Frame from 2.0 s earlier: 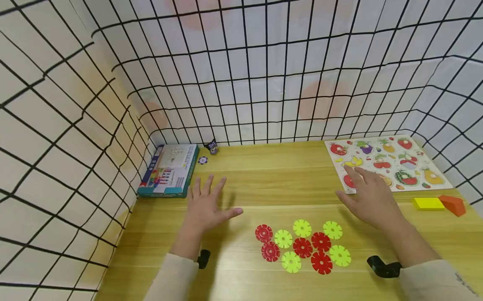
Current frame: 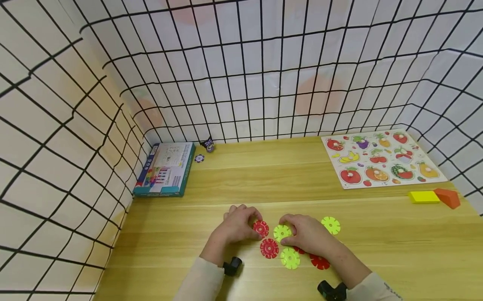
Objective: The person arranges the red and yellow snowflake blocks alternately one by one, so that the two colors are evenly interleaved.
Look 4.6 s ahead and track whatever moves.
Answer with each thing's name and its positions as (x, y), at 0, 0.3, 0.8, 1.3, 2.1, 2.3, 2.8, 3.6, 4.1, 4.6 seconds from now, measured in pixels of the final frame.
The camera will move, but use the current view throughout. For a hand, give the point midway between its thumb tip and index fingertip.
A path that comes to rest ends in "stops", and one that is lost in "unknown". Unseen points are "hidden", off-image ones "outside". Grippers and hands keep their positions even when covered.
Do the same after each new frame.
red snowflake block: (260, 228) (258, 227) (220, 216) (196, 212) (194, 209) (193, 209) (192, 210) (190, 209) (189, 209) hidden
yellow snowflake block: (282, 234) (282, 234) (282, 234) (281, 231) (245, 219) (238, 214) (217, 208) (206, 208) stops
left hand: (265, 229) (261, 225) (223, 212) (198, 207) (198, 210) (198, 209) (196, 210) (194, 209) (194, 208) (210, 206)
right hand: (282, 233) (283, 233) (283, 234) (282, 232) (247, 216) (241, 208) (219, 203) (210, 206) (209, 204) (229, 196)

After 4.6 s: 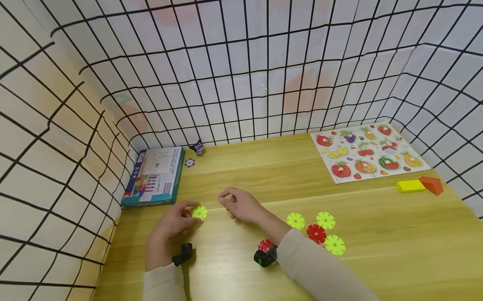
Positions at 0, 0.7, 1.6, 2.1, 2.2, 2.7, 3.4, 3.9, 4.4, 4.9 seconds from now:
red snowflake block: (266, 246) (266, 246) (267, 247) (251, 237) (246, 233) (222, 211) (217, 210) stops
left hand: (204, 211) (206, 212) (206, 212) (206, 213) (206, 213) (206, 213) (206, 213) (206, 213) (214, 209) (225, 209)
right hand: (223, 199) (267, 237) (268, 248) (254, 233) (249, 227) (226, 206) (223, 206) (223, 206) (235, 201) (280, 210)

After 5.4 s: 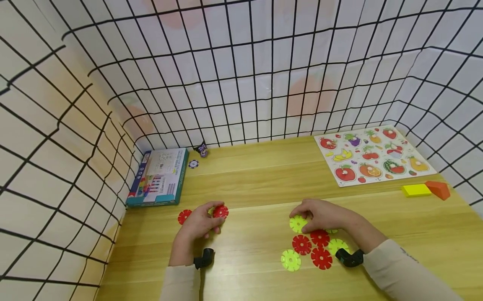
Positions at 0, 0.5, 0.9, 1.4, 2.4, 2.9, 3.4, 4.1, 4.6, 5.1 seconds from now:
yellow snowflake block: (298, 224) (299, 223) (276, 214) (243, 211) (236, 210) stops
red snowflake block: (302, 244) (302, 244) (302, 244) (302, 244) (302, 244) (302, 244) (302, 244) (304, 243) (275, 210) (258, 204)
left hand: (228, 211) (228, 211) (228, 211) (228, 211) (228, 211) (229, 211) (244, 208) stops
right hand: (298, 224) (298, 222) (279, 209) (246, 207) (244, 206) (266, 208) (300, 235) (302, 239) (277, 205) (261, 199)

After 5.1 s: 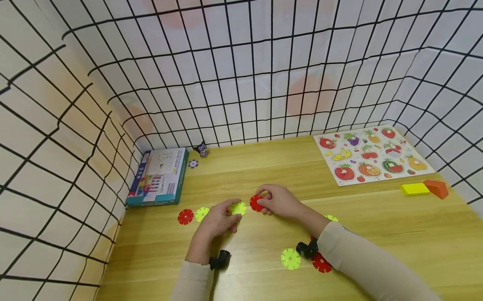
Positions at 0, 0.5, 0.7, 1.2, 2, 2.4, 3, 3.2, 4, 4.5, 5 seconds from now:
yellow snowflake block: (291, 258) (291, 258) (291, 258) (291, 258) (291, 258) (292, 261) (292, 260) (286, 240) (274, 205) stops
left hand: (245, 208) (245, 208) (245, 208) (245, 208) (261, 206) (262, 207) (261, 207) (262, 208) (262, 207) (262, 207) (278, 208)
right hand: (260, 199) (259, 202) (258, 203) (259, 202) (292, 261) (295, 263) (293, 259) (288, 237) (277, 204) (277, 203) (306, 223)

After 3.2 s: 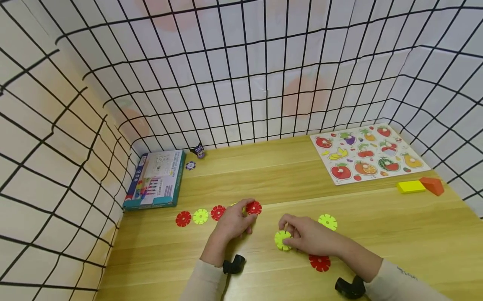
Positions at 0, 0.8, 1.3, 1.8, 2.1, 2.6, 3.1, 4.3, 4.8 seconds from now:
yellow snowflake block: (283, 240) (271, 205) stops
red snowflake block: (320, 263) (320, 263) (320, 263) (320, 263) (320, 263) (319, 260) (321, 262) (291, 201) (288, 204)
left hand: (259, 208) (259, 208) (260, 208) (275, 208) (279, 205) stops
right hand: (285, 236) (274, 204) (274, 203) (303, 222) (319, 252) (320, 260) (319, 262) (293, 197) (293, 201)

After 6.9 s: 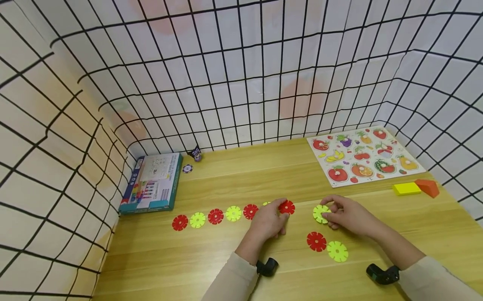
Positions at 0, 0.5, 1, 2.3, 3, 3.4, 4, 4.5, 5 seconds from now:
yellow snowflake block: (321, 214) (303, 204) stops
red snowflake block: (316, 242) (316, 242) (316, 242) (338, 210) (325, 205) stops
left hand: (291, 207) (291, 207) (292, 207) (310, 203) (309, 204) (309, 204) (324, 203) stops
right hand: (323, 209) (308, 201) (309, 202) (341, 206) (328, 200) (329, 199) (341, 235) (341, 249) (343, 252)

